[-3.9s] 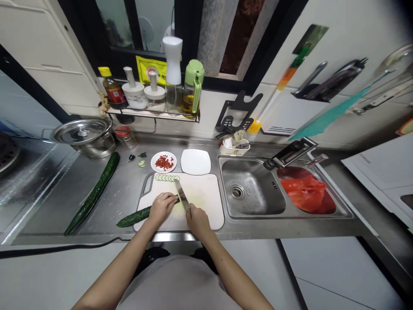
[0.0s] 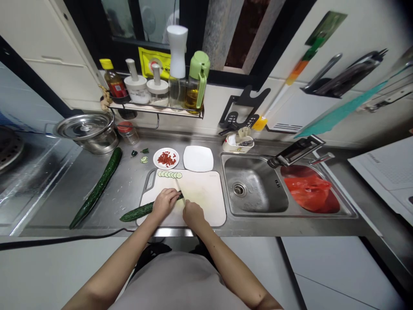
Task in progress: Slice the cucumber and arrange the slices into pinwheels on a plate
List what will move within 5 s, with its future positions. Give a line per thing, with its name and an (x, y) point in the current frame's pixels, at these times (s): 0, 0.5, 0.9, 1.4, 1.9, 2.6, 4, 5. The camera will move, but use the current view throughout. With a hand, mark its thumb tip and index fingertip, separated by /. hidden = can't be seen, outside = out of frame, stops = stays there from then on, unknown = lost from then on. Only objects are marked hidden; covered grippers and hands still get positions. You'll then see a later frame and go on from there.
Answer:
kitchen knife: (183, 198) (181, 197) (181, 196) (191, 203) (199, 206) (203, 206) (207, 195) (205, 194)
cucumber with a cut end: (150, 208) (150, 207) (150, 209) (150, 209) (150, 209) (150, 209) (154, 205) (126, 189)
cucumber slice: hidden hidden hidden hidden (191, 196) (185, 182) (182, 176) (182, 176)
left hand: (178, 196)/(181, 195) (178, 196)/(181, 195) (178, 196)/(180, 195) (178, 196)/(179, 193) (184, 194)/(185, 188) (183, 182)/(183, 181) (159, 208)/(163, 197) (136, 186)/(131, 179)
right hand: (189, 209)/(186, 207) (188, 207)/(185, 205) (186, 207)/(185, 205) (200, 214)/(197, 211) (205, 211)/(203, 200) (211, 217)/(210, 203) (212, 204)/(211, 204) (211, 201)/(210, 202)

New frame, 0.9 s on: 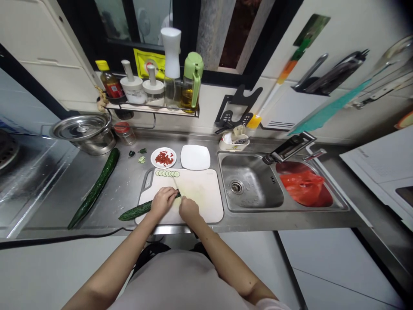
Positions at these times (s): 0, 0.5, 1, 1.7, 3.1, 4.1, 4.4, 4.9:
kitchen knife: (179, 194) (189, 200) (197, 203) (201, 203) (204, 192) stops
cucumber with a cut end: (148, 207) (149, 207) (149, 207) (149, 207) (153, 203) (124, 188) stops
cucumber slice: hidden hidden (189, 193) (183, 180) (180, 174) stops
left hand: (176, 194)/(178, 193) (176, 193)/(177, 191) (182, 191)/(183, 186) (181, 180)/(181, 179) (158, 205)/(161, 196) (134, 185)/(129, 179) (136, 183)/(127, 176) (176, 178)/(175, 174)
right hand: (184, 204)/(183, 202) (198, 211)/(195, 208) (203, 207)/(201, 197) (209, 213)/(208, 199) (209, 200)/(208, 201) stops

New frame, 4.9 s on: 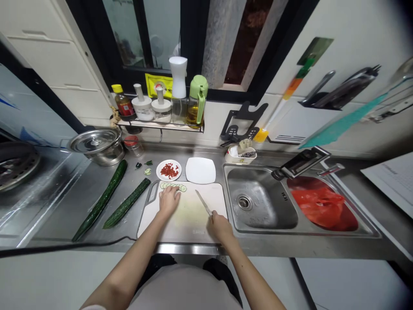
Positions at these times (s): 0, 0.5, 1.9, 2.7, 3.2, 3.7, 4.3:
kitchen knife: (206, 208) (207, 208) (191, 218) (190, 218) (190, 217) (191, 213) (204, 216)
cucumber slice: (183, 189) (184, 190) (179, 205) stops
left hand: (179, 192)/(179, 188) (182, 190)/(183, 189) (174, 204)/(176, 201) stops
right hand: (213, 218)/(212, 218) (213, 218)/(212, 218) (198, 228)/(199, 230) (201, 227)/(199, 227) (202, 227)/(199, 227) (205, 219)/(201, 219) (210, 227)/(210, 230)

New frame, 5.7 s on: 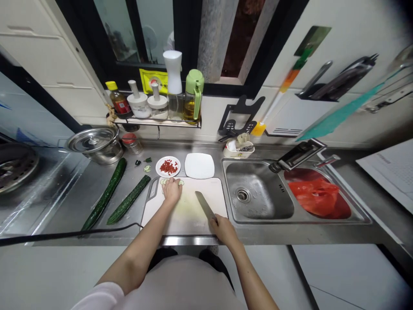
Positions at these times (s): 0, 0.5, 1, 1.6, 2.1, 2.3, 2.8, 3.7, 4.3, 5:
kitchen knife: (207, 209) (209, 206) (200, 212) (193, 212) (192, 211) (191, 211) (190, 207) (190, 205) (205, 205) (204, 201)
cucumber slice: (181, 183) (182, 189) (179, 198) (180, 198) (180, 198) (180, 198) (180, 198) (179, 197) (181, 198) (165, 193)
left hand: (180, 184)/(180, 181) (180, 189)/(181, 188) (175, 197)/(177, 195) (176, 198)/(177, 197) (176, 198)/(177, 196) (176, 198)/(177, 196) (176, 198)/(177, 196) (176, 198)/(177, 197) (178, 198)/(178, 195) (161, 193)/(163, 191)
right hand: (213, 220)/(213, 223) (214, 215)/(214, 215) (206, 220)/(205, 219) (203, 222)/(199, 220) (205, 221)/(200, 218) (205, 220)/(199, 217) (202, 216)/(197, 214) (202, 208)/(199, 208) (212, 214)/(212, 214) (210, 212)/(210, 211)

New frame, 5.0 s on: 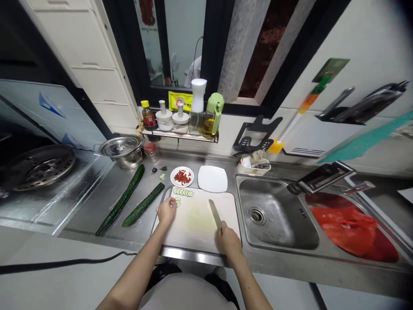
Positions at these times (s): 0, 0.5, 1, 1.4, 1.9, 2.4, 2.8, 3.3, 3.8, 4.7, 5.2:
kitchen knife: (216, 216) (217, 216) (217, 217) (217, 217) (204, 226) (202, 225) (201, 224) (200, 221) (201, 218) (217, 217) (216, 217)
cucumber slice: (190, 195) (190, 194) (190, 195) (192, 209) (191, 211) (191, 211) (191, 210) (191, 211) (191, 210) (192, 211) (188, 220)
left hand: (174, 203)/(175, 201) (185, 197)/(185, 193) (188, 195)/(190, 193) (190, 209)/(190, 206) (186, 208)/(188, 209) (186, 209)/(189, 209) (186, 209)/(189, 209) (186, 209)/(189, 209) (185, 209)/(189, 209) (190, 209)/(190, 209) (186, 219)/(186, 219)
right hand: (222, 229)/(221, 228) (223, 230)/(221, 228) (222, 231)/(221, 228) (223, 230)/(221, 227) (213, 239)/(211, 237) (213, 239)/(209, 236) (212, 238)/(207, 234) (212, 231)/(208, 229) (213, 225)/(210, 225) (223, 231)/(223, 231) (222, 231)/(220, 229)

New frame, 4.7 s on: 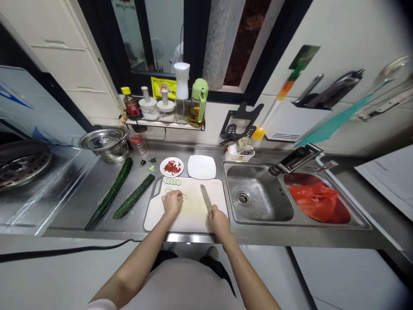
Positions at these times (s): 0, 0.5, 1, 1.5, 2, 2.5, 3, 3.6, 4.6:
kitchen knife: (207, 201) (206, 201) (205, 201) (205, 200) (205, 200) (205, 200) (205, 200) (195, 214) (193, 212)
cucumber slice: (183, 197) (180, 206) (167, 192) stops
cucumber slice: (179, 183) (179, 183) (179, 183) (179, 183) (179, 182) (179, 183) (181, 202) stops
left hand: (181, 196)/(182, 196) (177, 205)/(178, 206) (164, 193)/(165, 191) (165, 192)/(166, 191) (178, 183)/(178, 180) (177, 184)/(179, 183) (178, 200)/(180, 200) stops
right hand: (212, 212)/(212, 212) (211, 212)/(210, 211) (210, 212)/(209, 210) (210, 213)/(209, 210) (210, 213)/(209, 209) (210, 213)/(209, 208) (211, 211)/(210, 209) (204, 224)/(202, 223) (205, 222)/(199, 219)

